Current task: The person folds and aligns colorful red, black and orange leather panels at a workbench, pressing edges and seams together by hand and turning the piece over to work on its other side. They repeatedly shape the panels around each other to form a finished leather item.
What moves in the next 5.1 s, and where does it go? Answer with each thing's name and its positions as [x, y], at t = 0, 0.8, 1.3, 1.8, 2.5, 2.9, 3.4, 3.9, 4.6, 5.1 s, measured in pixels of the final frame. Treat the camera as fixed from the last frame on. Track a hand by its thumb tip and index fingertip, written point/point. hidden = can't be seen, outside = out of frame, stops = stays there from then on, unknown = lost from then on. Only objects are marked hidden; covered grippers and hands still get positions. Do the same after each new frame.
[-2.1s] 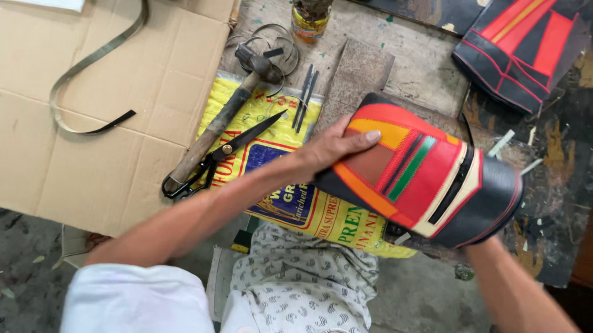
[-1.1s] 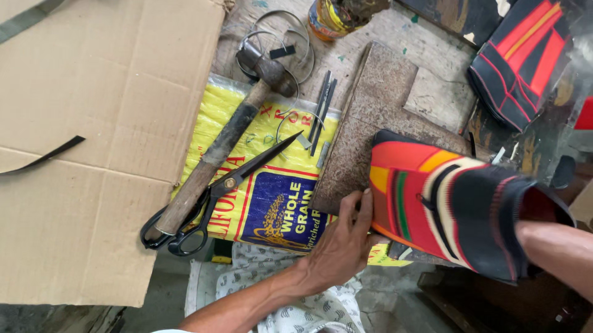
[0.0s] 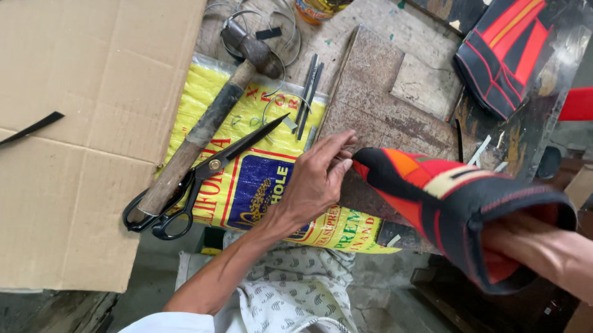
patchwork leather pouch with green stripe: [454, 208] [444, 214] [449, 218] [421, 148] [446, 128] [469, 84] outside outside stops
open-sided red and black zippered leather panels: [505, 54] [505, 54] [505, 54] [505, 54] [505, 54] [505, 54] [505, 54] outside [423, 72] [448, 129]
left hand: [347, 162]/[353, 131] [361, 135]/[354, 120] [417, 164]/[420, 148] [380, 121]/[409, 77] [364, 92]/[365, 90] [366, 62]/[368, 71] outside [452, 43]/[437, 6] [360, 83]/[364, 66] [424, 125]/[421, 99]
right hand: [464, 251]/[458, 210] [415, 245]/[414, 204] [407, 224]/[413, 186] [350, 202]/[357, 184] [443, 154]/[442, 127] [465, 128]/[481, 101] [440, 76]/[483, 31] outside [507, 117]/[508, 83] [506, 128]/[536, 111]

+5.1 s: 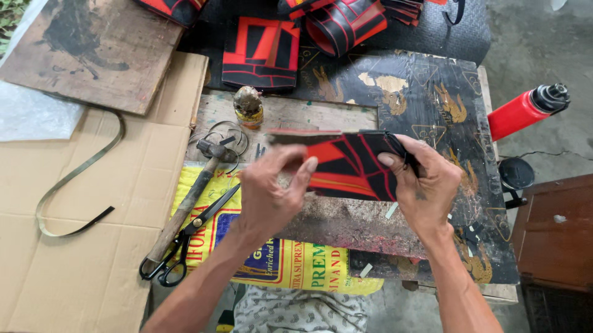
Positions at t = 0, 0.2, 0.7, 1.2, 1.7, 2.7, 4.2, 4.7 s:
open-sided red and black zippered leather panels: [343, 166] [322, 185] [320, 237] [318, 187] [346, 175] [311, 223] [302, 279] [362, 232]
left hand: [318, 168]/[317, 154] [338, 164]/[338, 141] [346, 203]/[344, 189] [323, 139]/[313, 135] [313, 137]/[307, 114] [301, 199]/[321, 209] [296, 232]/[318, 248] [297, 178]/[314, 197]
right hand: [382, 155]/[391, 139] [370, 163]/[376, 142] [378, 164]/[377, 162] [310, 243]/[345, 182] [359, 212]/[365, 198] [400, 203]/[371, 178] [355, 217]/[347, 204] [419, 200]/[423, 192]

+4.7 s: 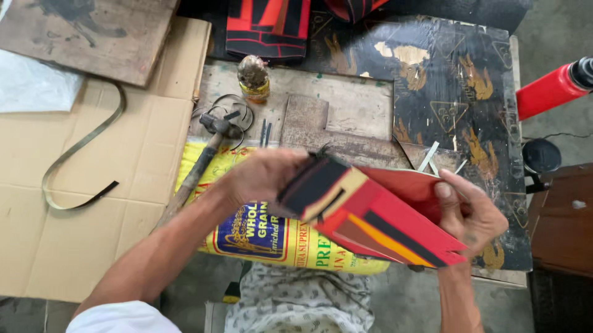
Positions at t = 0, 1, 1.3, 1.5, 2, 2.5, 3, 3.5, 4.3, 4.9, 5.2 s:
open-sided red and black zippered leather panels: [371, 213] [314, 218] [301, 208] [306, 211] [315, 221] [310, 228] [314, 231] [288, 241] [305, 222] stops
left hand: [305, 154]/[322, 175] [353, 124]/[343, 142] [349, 132]/[335, 148] [349, 134]/[334, 144] [356, 170]/[341, 143] [351, 148]/[357, 142] [346, 170]/[351, 159] [341, 204]/[348, 196] [335, 167]/[347, 158] [336, 170]/[344, 159] [333, 168]/[340, 159]
right hand: [434, 181]/[439, 172] [365, 151]/[354, 129] [358, 164]/[350, 142] [371, 148]/[356, 123] [370, 161]/[368, 161] [375, 143]/[363, 152] [362, 171]/[357, 173] [361, 206]/[361, 205] [354, 182]/[358, 167] [357, 175]/[358, 160] [356, 173]/[355, 161]

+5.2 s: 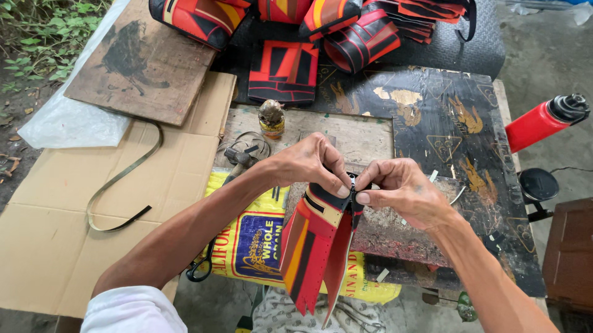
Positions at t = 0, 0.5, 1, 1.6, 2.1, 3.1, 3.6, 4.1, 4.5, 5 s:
open-sided red and black zippered leather panels: [320, 245] [323, 248] [323, 249] [322, 233] [321, 234] [318, 234] [318, 236] [314, 233] [332, 206] [333, 201]
left hand: [342, 194]/[347, 186] [341, 192]/[342, 186] [341, 193]/[343, 186] [342, 185]/[345, 169] [343, 187]/[346, 173] [339, 196]/[319, 170] [339, 202]/[319, 171] [340, 194]/[327, 163] [293, 236]/[290, 223] [315, 256]/[319, 230]
right hand: [362, 198]/[361, 188] [359, 200]/[359, 189] [357, 199]/[358, 192] [360, 188]/[362, 162] [356, 192]/[365, 157] [354, 200]/[346, 133] [355, 201]/[342, 140] [351, 193]/[339, 133] [365, 171]/[356, 128] [368, 165]/[364, 128]

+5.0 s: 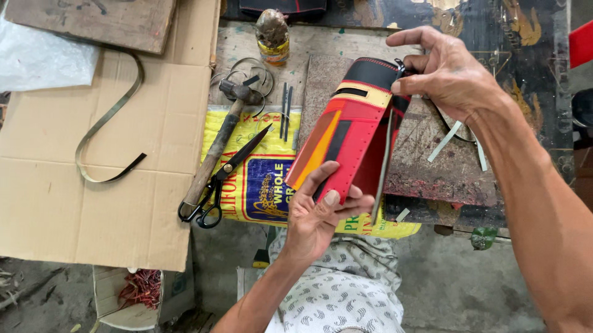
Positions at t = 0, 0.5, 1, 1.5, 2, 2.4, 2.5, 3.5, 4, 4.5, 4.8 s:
open-sided red and black zippered leather panels: [350, 137] [351, 121] [352, 120] [356, 118] [357, 119] [355, 119] [355, 117] [355, 117] [352, 119] stops
left hand: [330, 199]/[335, 171] [339, 168]/[345, 153] [344, 168]/[349, 153] [353, 171]/[354, 156] [355, 171]/[355, 157] [355, 171]/[354, 157] [355, 170]/[354, 156] [352, 177]/[347, 154] [349, 174]/[343, 150] [342, 173]/[340, 152] [343, 173]/[342, 154]
right hand: [394, 89]/[391, 39] [397, 81]/[404, 65] [380, 177]/[381, 127] [371, 179]/[383, 129] [372, 179]/[383, 128] [369, 177]/[381, 127] [369, 177]/[381, 126] [364, 176]/[384, 126] [365, 165]/[386, 110] [360, 163]/[383, 105] [359, 162]/[383, 105]

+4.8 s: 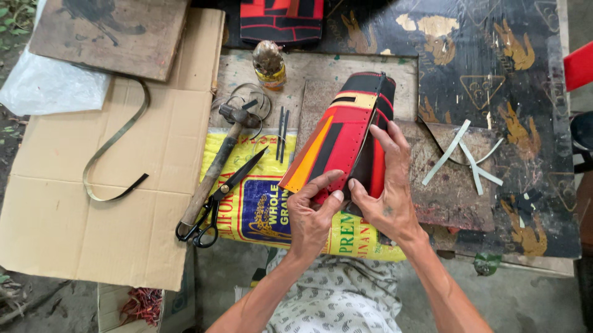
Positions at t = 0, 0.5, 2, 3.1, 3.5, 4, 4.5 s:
open-sided red and black zippered leather panels: [345, 141] [340, 143] [343, 151] [344, 157] stops
left hand: [339, 193]/[338, 174] [338, 188]/[334, 176] [330, 221]/[339, 198] [351, 153]/[359, 110] [355, 145]/[361, 91] [364, 132]/[367, 95] [364, 128]/[366, 93]
right hand: [354, 183]/[376, 129] [357, 170]/[380, 117] [362, 158]/[386, 78] [365, 153]/[385, 80] [368, 145]/[382, 82] [377, 130]/[384, 86] [374, 127]/[381, 82]

